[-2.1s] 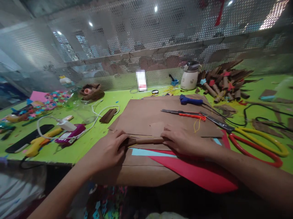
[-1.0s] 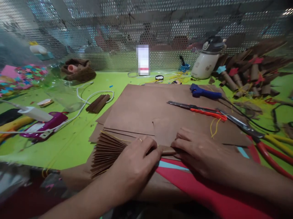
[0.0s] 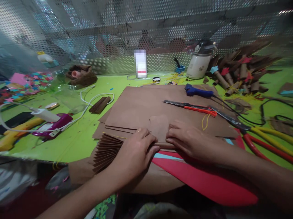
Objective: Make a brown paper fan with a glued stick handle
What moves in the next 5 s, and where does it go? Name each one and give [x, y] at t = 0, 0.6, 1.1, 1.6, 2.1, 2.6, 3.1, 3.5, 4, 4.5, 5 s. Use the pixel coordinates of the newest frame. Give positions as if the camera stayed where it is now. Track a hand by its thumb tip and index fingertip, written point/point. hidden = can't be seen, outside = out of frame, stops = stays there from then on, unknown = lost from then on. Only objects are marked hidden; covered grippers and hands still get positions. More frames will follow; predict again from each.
brown pleated paper fan with rolled handle and yellow string: [117, 150] [116, 151] [118, 146] [117, 148] [117, 146] [120, 137] [120, 137] [121, 134] [119, 132] [117, 126] [118, 127]
left hand: [158, 147]/[156, 147] [157, 140]/[157, 140] [154, 137]/[155, 140] [158, 142]/[158, 145] [157, 134]/[157, 138] [157, 137]/[156, 138] [158, 136]/[159, 135] [155, 131]/[157, 133] [154, 132]/[153, 132] [153, 125]/[154, 126] [156, 127]/[157, 125]
right hand: [169, 140]/[170, 145] [169, 139]/[165, 140] [173, 143]/[168, 141] [171, 133]/[169, 139] [174, 140]/[172, 143] [173, 132]/[168, 131] [172, 135]/[167, 139] [171, 133]/[165, 132] [167, 129]/[162, 129] [167, 125]/[162, 126] [165, 127]/[161, 128]

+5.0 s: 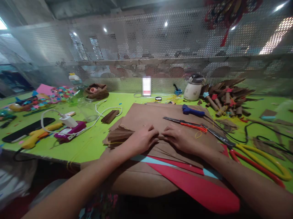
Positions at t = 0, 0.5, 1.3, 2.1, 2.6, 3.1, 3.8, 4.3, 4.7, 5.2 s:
brown pleated paper fan with rolled handle and yellow string: [126, 134] [121, 129] [130, 110] [165, 90] [164, 96] [159, 101] [153, 93] [150, 97] [150, 100] [149, 100]
left hand: [157, 137]/[158, 136] [157, 135]/[158, 135] [168, 126]/[168, 130] [175, 112]/[181, 111] [175, 114]/[178, 114] [170, 113]/[172, 117] [166, 109]/[168, 117] [161, 105]/[159, 110] stops
right hand: [164, 138]/[161, 139] [163, 136]/[159, 135] [169, 129]/[165, 124] [178, 113]/[174, 122] [174, 115]/[170, 128] [170, 121]/[168, 127] [165, 126]/[162, 129] [164, 129]/[163, 138] [165, 130]/[165, 138] [165, 128]/[170, 139]

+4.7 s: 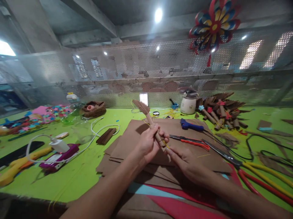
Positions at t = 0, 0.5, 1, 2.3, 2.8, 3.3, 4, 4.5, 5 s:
brown pleated paper fan with rolled handle and yellow string: [150, 119] [149, 119] [153, 121] [149, 118] [148, 116] [143, 115] [146, 115] [169, 125] [174, 130]
left hand: [159, 126]/[159, 128] [160, 125]/[157, 129] [163, 129]/[163, 134] [160, 125]/[157, 128] [158, 123]/[154, 129] [154, 119]/[150, 125] [155, 121]/[151, 129] [177, 137]/[173, 143] [183, 145]/[177, 147]
right hand: [167, 152]/[169, 162] [167, 150]/[174, 162] [166, 152]/[169, 158] [167, 157]/[165, 166] [161, 168]/[167, 178] [164, 190]/[173, 191] [165, 183]/[173, 191] [179, 128]/[175, 132] [177, 131]/[174, 139]

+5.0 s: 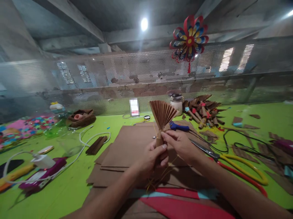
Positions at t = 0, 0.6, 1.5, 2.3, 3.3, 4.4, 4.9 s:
brown pleated paper fan with rolled handle and yellow string: [160, 134] [159, 132] [160, 128] [158, 128] [158, 127] [160, 126] [161, 127]
left hand: [168, 147]/[164, 149] [168, 150]/[167, 146] [166, 142]/[166, 140] [165, 139]/[163, 143] [164, 139]/[163, 137] [163, 138]/[163, 137] [157, 137]/[164, 145]
right hand: [163, 135]/[161, 142] [159, 142]/[156, 140] [161, 135]/[160, 137] [164, 139]/[167, 145] [163, 138]/[167, 145] [163, 137]/[165, 145] [160, 139]/[164, 144]

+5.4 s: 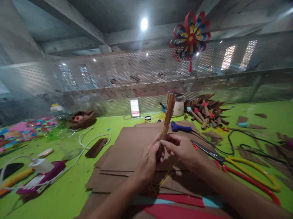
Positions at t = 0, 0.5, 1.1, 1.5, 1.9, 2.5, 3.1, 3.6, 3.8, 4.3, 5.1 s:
left hand: [160, 142]/[168, 145] [162, 143]/[164, 135] [163, 141]/[164, 135] [164, 143]/[166, 137] [165, 143]/[165, 140] [164, 144]/[169, 143] [161, 146]/[167, 144] [161, 146]/[164, 137] [161, 145]/[163, 136] [162, 146]/[165, 137] [162, 140]/[165, 147]
right hand: [161, 142]/[158, 142] [163, 141]/[162, 144] [165, 141]/[160, 140] [163, 141]/[162, 145] [165, 137]/[167, 148] [167, 140]/[171, 150] [165, 141]/[169, 151] [164, 141]/[168, 151] [165, 141]/[165, 150] [163, 141]/[165, 149] [169, 133]/[169, 143]

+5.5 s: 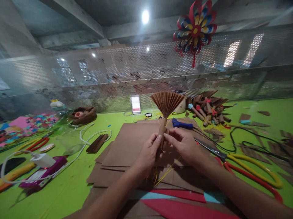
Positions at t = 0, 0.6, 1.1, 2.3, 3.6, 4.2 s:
brown pleated paper fan with rolled handle and yellow string: [163, 123] [165, 122] [164, 122] [147, 122] [155, 120] [156, 119]
left hand: [164, 135]/[166, 141] [165, 137]/[167, 142] [165, 137]/[166, 141] [150, 131]/[151, 134] [155, 131]/[159, 135] [155, 132]/[160, 137]
right hand: [166, 135]/[166, 139] [168, 134]/[169, 140] [167, 134]/[169, 140] [182, 128]/[178, 123] [185, 133]/[180, 137] [185, 134]/[184, 141]

